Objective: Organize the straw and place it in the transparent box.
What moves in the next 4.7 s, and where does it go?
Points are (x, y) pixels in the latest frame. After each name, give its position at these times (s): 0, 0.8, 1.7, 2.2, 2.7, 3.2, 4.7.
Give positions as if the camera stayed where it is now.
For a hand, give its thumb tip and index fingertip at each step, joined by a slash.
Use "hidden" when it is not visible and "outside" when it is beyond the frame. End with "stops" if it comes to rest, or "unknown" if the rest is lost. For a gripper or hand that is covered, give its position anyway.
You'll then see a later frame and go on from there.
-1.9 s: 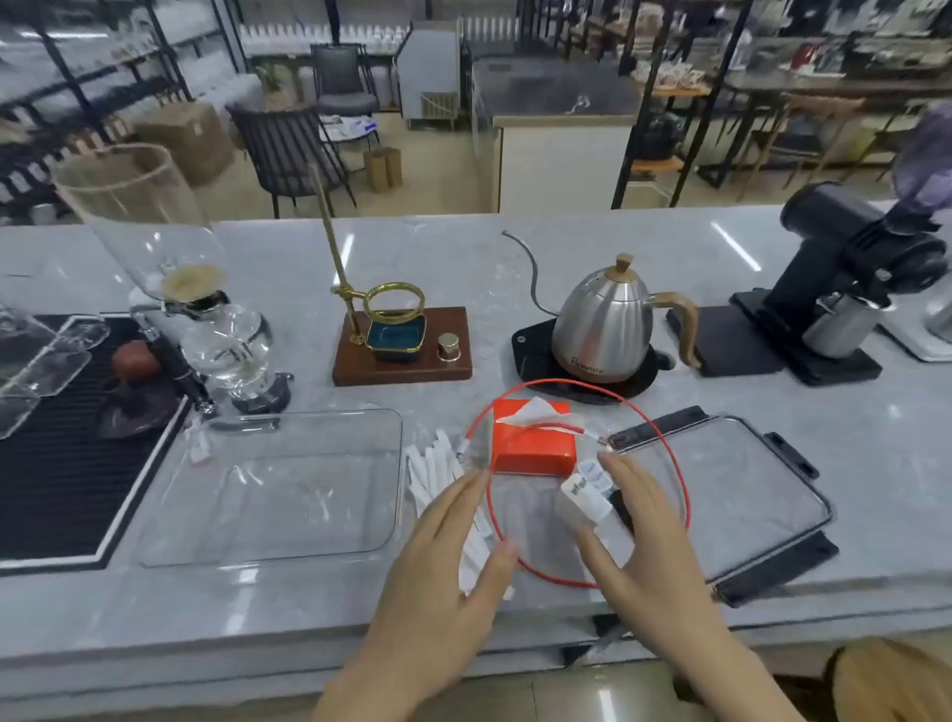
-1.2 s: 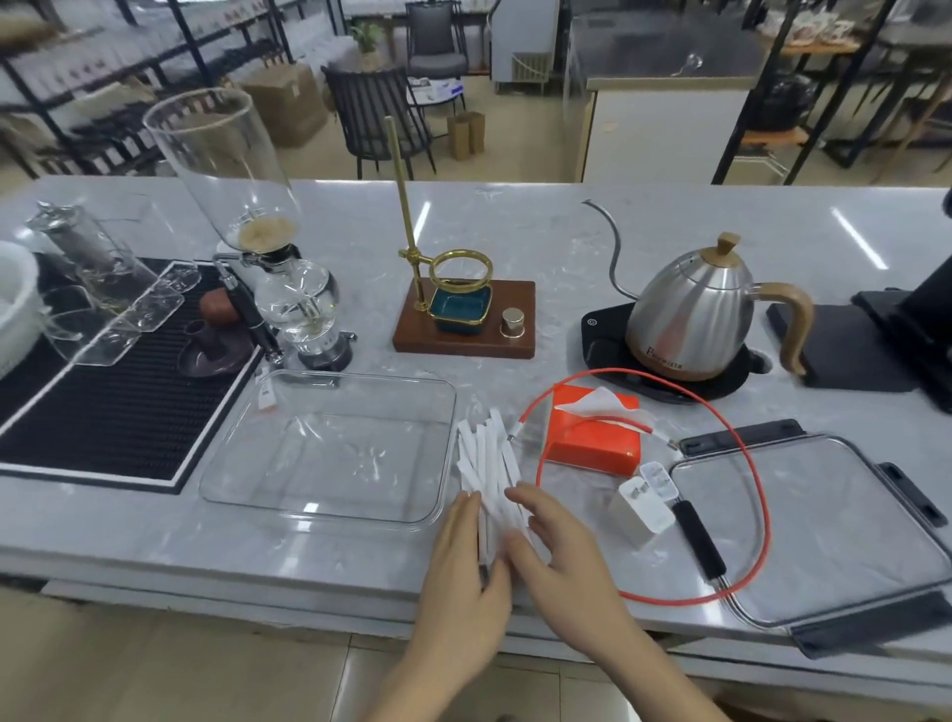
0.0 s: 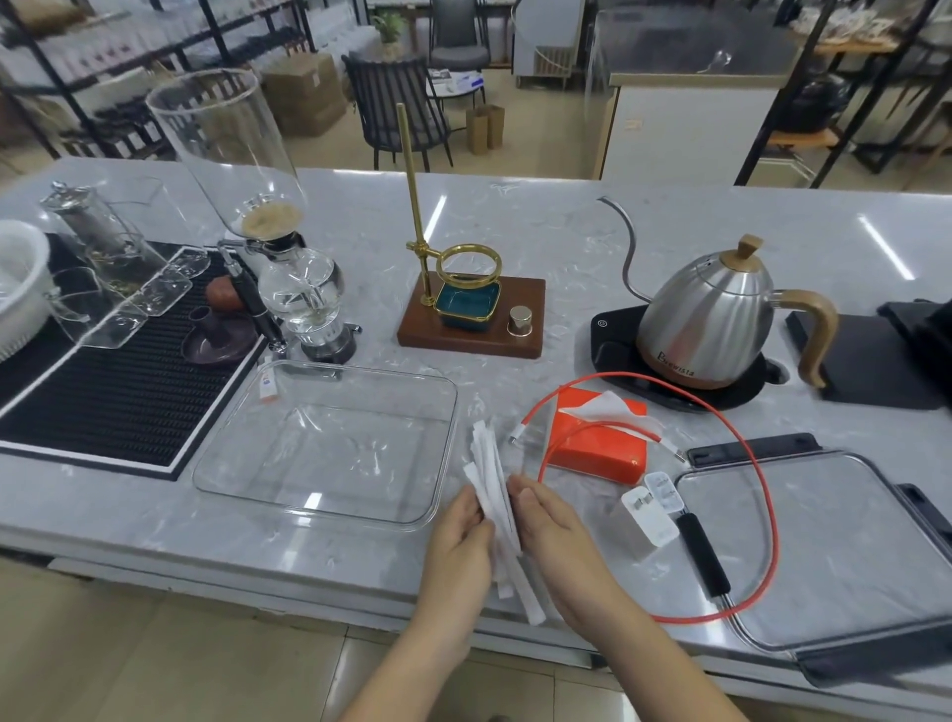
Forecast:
bundle of white paper-wrapped straws: (500, 514) (502, 517) (507, 511) (512, 508) (527, 481) (542, 450) (539, 502)
left hand: (484, 531)/(510, 484) (505, 543)/(492, 507) (507, 532)/(494, 522) (513, 535)/(497, 523) (519, 515)/(493, 514) (522, 519)/(526, 507) (477, 512)/(520, 502)
right hand: (519, 492)/(489, 480) (513, 531)/(479, 506) (513, 520)/(485, 504) (518, 517)/(489, 514) (505, 483)/(498, 486) (496, 433)/(497, 467) (499, 485)/(501, 468)

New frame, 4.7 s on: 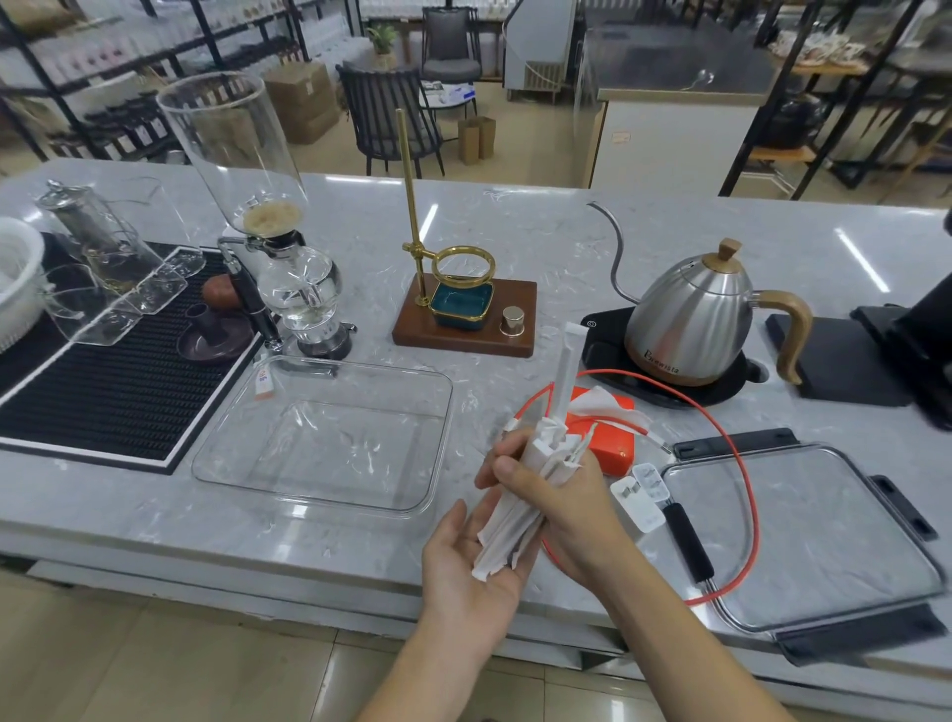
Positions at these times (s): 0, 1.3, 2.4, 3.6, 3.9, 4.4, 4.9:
bundle of white paper-wrapped straws: (533, 484) (533, 537) (570, 518) (410, 425) (359, 408) (322, 411) (327, 427)
left hand: (472, 500)/(513, 490) (485, 503)/(522, 503) (518, 518)/(524, 519) (362, 415)/(372, 411) (313, 390)/(325, 390) (286, 393)/(302, 394) (299, 399)/(312, 401)
right hand: (495, 467)/(497, 452) (548, 429)/(560, 491) (586, 463)/(569, 499) (461, 408)/(463, 409) (408, 397)/(415, 399) (340, 427)/(353, 400) (340, 444)/(342, 439)

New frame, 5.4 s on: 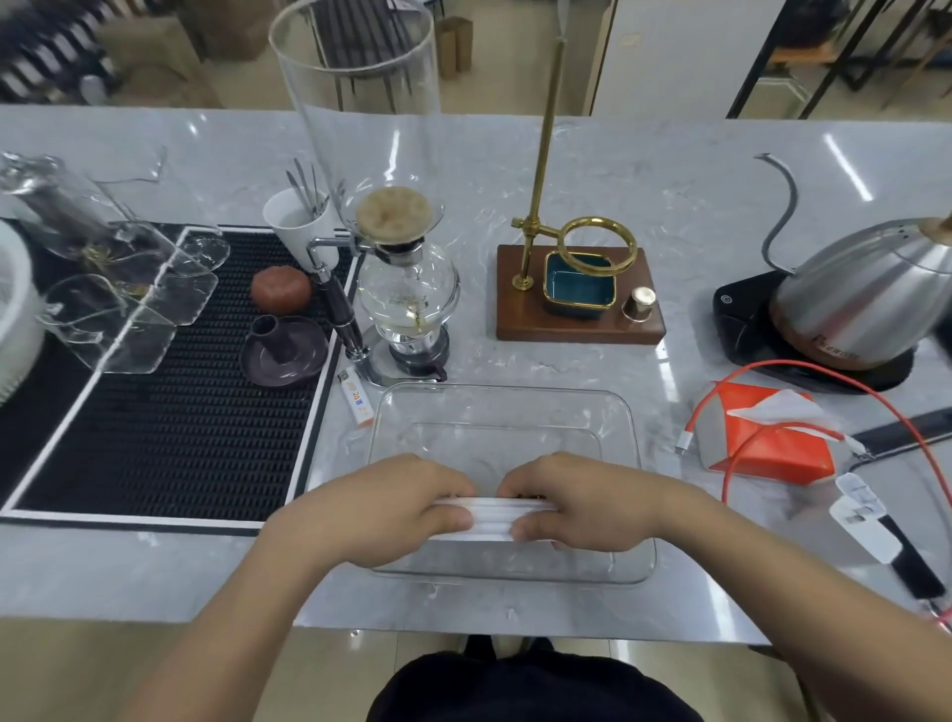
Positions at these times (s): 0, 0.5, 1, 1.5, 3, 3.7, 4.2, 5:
bundle of white paper-wrapped straws: (492, 518) (483, 549) (479, 559) (477, 565) (475, 562) (476, 561) (478, 562) (409, 543)
left hand: (467, 513)/(459, 527) (460, 549)/(456, 546) (458, 560)/(446, 554) (449, 563)/(440, 551) (434, 556)/(432, 540) (416, 534)/(434, 534) (422, 540)/(437, 531) (501, 519)/(498, 480)
right hand: (508, 528)/(508, 522) (494, 560)/(485, 536) (497, 561)/(488, 551) (506, 551)/(507, 548) (514, 562)/(507, 547) (525, 555)/(517, 537) (530, 556)/(516, 539) (519, 529)/(508, 481)

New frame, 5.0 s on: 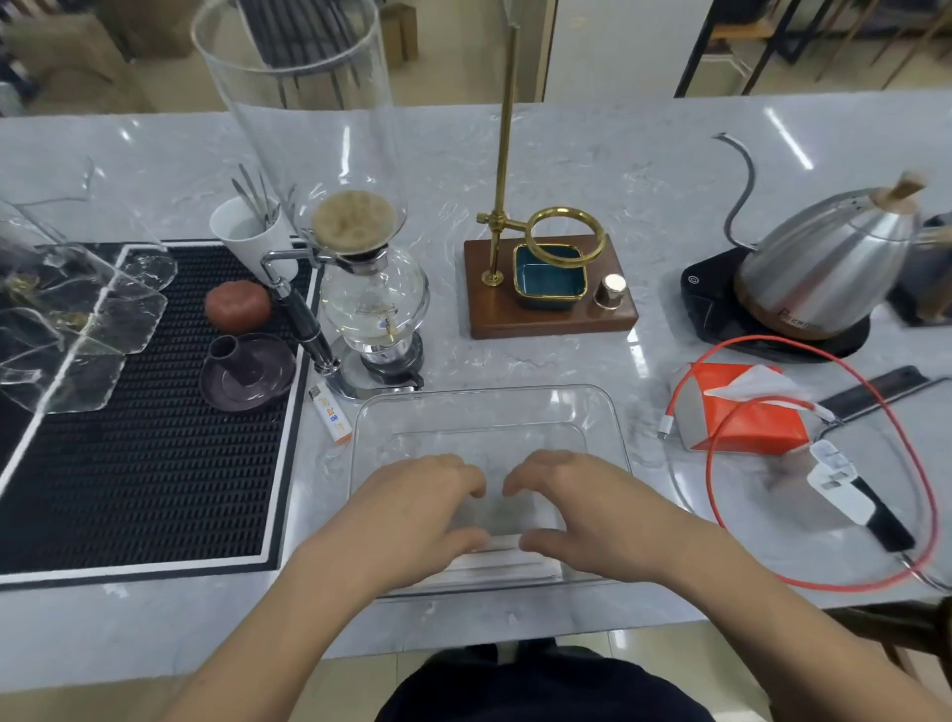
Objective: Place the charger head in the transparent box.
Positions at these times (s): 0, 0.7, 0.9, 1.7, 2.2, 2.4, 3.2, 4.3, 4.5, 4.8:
large white charger head: (836, 496) (836, 496) (836, 496) (828, 499) (820, 498) (817, 507) (847, 505) (635, 457) (600, 455) (581, 468)
left hand: (496, 527)/(489, 485) (677, 523)/(671, 467) (758, 527)/(745, 463) (828, 518)/(840, 469) (829, 521)/(851, 478) (823, 527)/(832, 485) (853, 529)/(859, 484) (649, 495)/(636, 447) (616, 496)/(588, 446) (588, 501)/(577, 456)
right hand: (515, 534)/(499, 485) (692, 523)/(681, 466) (785, 526)/(768, 476) (877, 543)/(883, 498) (835, 529)/(860, 500) (831, 526)/(854, 502) (868, 529)/(888, 497) (651, 488)/(651, 438) (617, 485)/(610, 436) (595, 495)/(582, 442)

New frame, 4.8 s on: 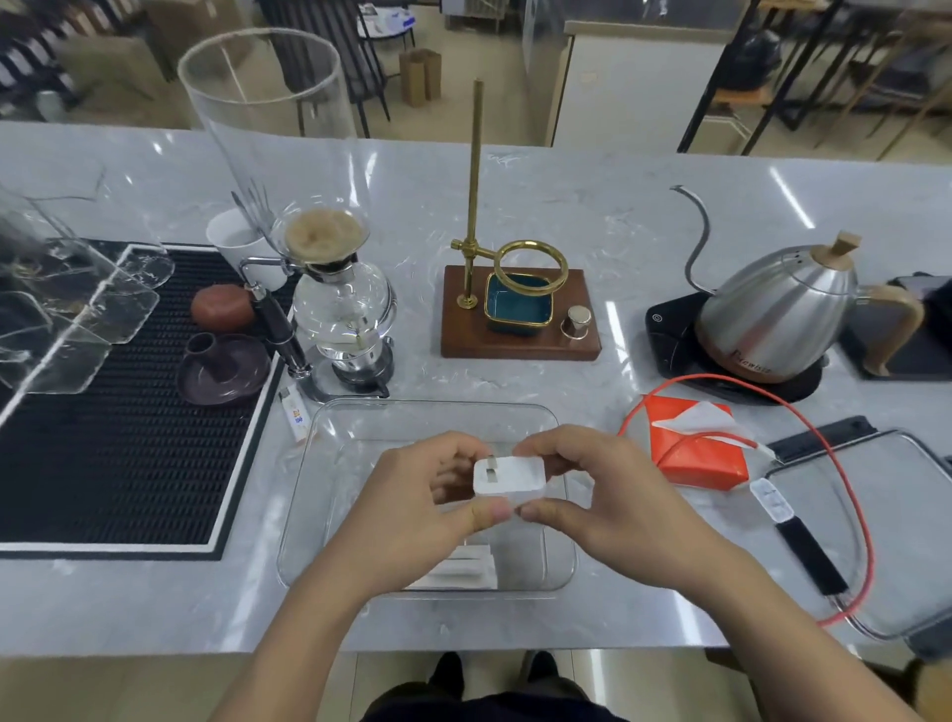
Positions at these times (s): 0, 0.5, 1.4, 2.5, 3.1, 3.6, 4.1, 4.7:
large white charger head: (509, 478) (505, 527) (510, 552) (518, 568) stops
left hand: (510, 510)/(504, 466) (505, 555)/(498, 526) (513, 581)/(503, 545) (496, 555)/(503, 547) (498, 561)/(500, 543) (532, 537)/(532, 494) (636, 537)/(643, 453) (778, 558)/(763, 474)
right hand: (517, 505)/(510, 453) (510, 542)/(501, 503) (527, 538)/(510, 519) (555, 532)/(527, 541) (532, 531)/(513, 537) (546, 532)/(553, 486) (664, 554)/(693, 464) (804, 579)/(816, 501)

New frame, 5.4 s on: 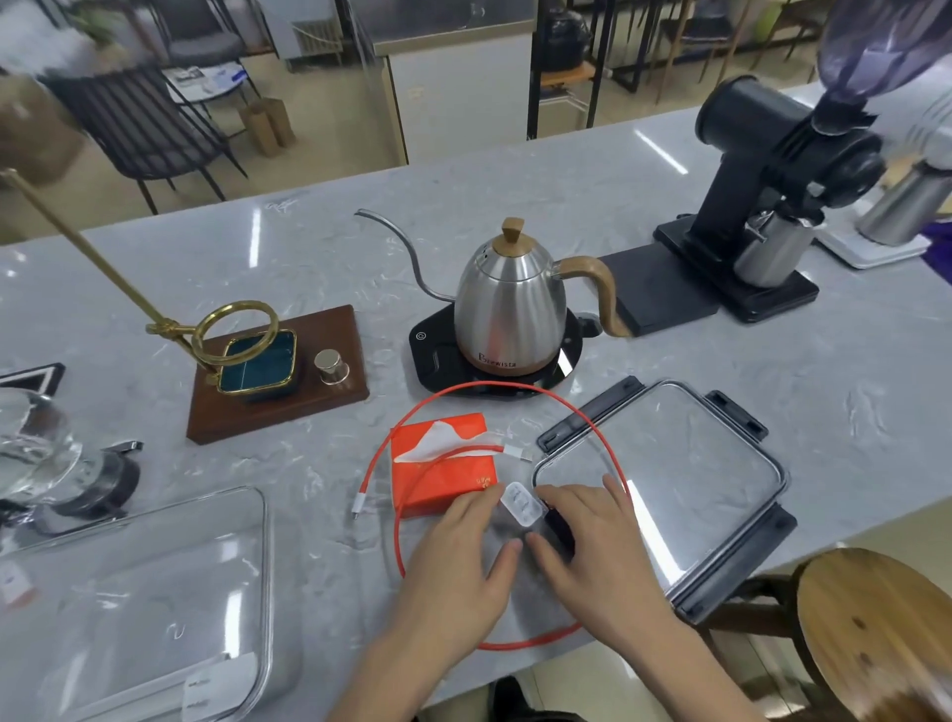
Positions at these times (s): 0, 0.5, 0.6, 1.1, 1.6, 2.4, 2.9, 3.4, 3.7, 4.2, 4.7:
small white charger head: (521, 506) (522, 506) (521, 506) (511, 495) (408, 508) (157, 573) (147, 584) (182, 608) (197, 615) (223, 623) (229, 637)
left hand: (520, 539)/(514, 479) (522, 538)/(520, 483) (523, 538)/(519, 483) (492, 521)/(502, 476) (393, 520)/(401, 472) (137, 595)/(122, 574) (138, 610)/(119, 580) (168, 632)/(163, 605) (186, 638)/(183, 602) (202, 643)/(213, 616) (200, 655)/(228, 629)
right hand: (531, 538)/(528, 500) (523, 530)/(515, 502) (522, 530)/(514, 504) (513, 520)/(510, 487) (409, 539)/(396, 500) (156, 603)/(142, 552) (134, 604)/(147, 563) (170, 627)/(176, 590) (186, 627)/(183, 593) (213, 619)/(209, 593) (219, 613)/(207, 608)

